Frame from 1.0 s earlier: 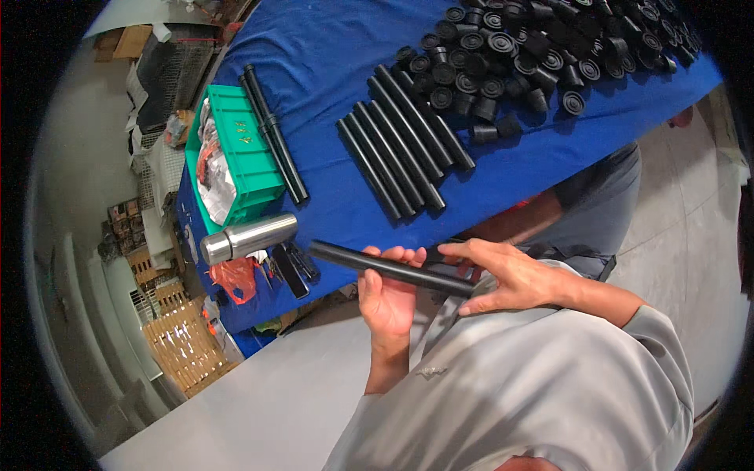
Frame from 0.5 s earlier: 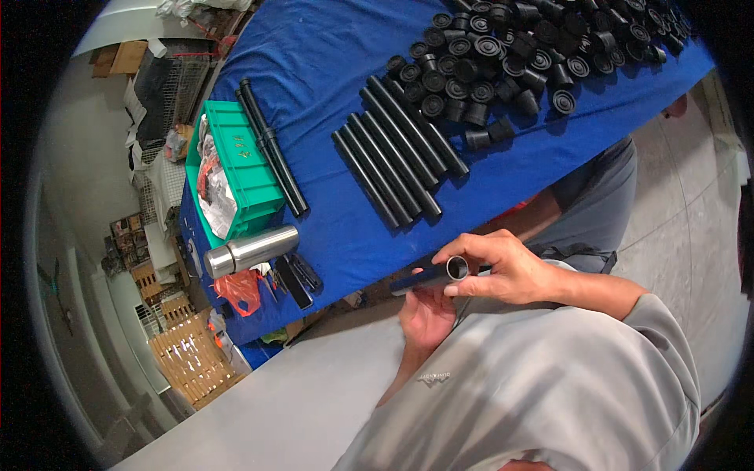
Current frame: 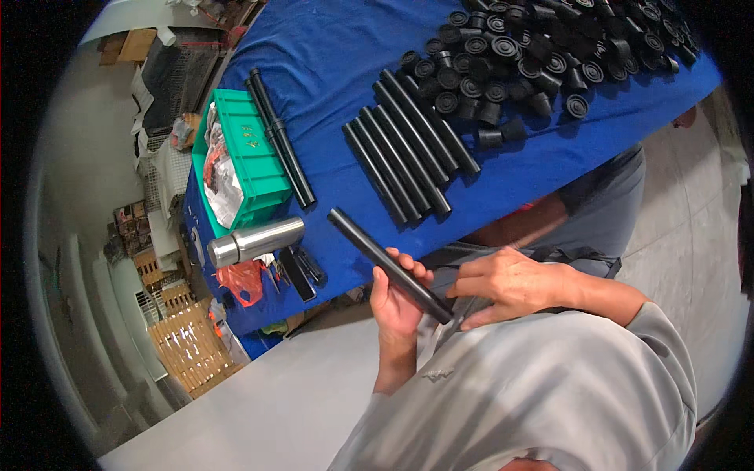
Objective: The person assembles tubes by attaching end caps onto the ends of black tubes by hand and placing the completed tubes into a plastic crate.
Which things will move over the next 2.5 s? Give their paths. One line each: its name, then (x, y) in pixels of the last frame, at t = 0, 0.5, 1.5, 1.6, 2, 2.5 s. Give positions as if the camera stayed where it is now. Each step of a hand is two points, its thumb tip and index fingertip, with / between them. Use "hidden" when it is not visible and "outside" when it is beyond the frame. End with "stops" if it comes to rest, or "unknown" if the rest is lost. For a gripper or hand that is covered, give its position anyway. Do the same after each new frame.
black tube: (390, 265) (456, 297) (425, 258) (424, 256) (413, 257) (416, 252)
black round end cap: (576, 106) (576, 106) (576, 106) (576, 106) (578, 106) (496, 240)
left hand: (368, 271)/(392, 252) (444, 294)/(465, 293) (458, 267)/(444, 216) (451, 262)/(446, 228) (438, 263)/(434, 238) (434, 260)/(426, 233)
right hand: (469, 321)/(455, 287) (467, 298)/(455, 276) (482, 236)/(478, 242) (502, 219)/(512, 180) (572, 129)/(575, 93) (497, 257)/(487, 223)

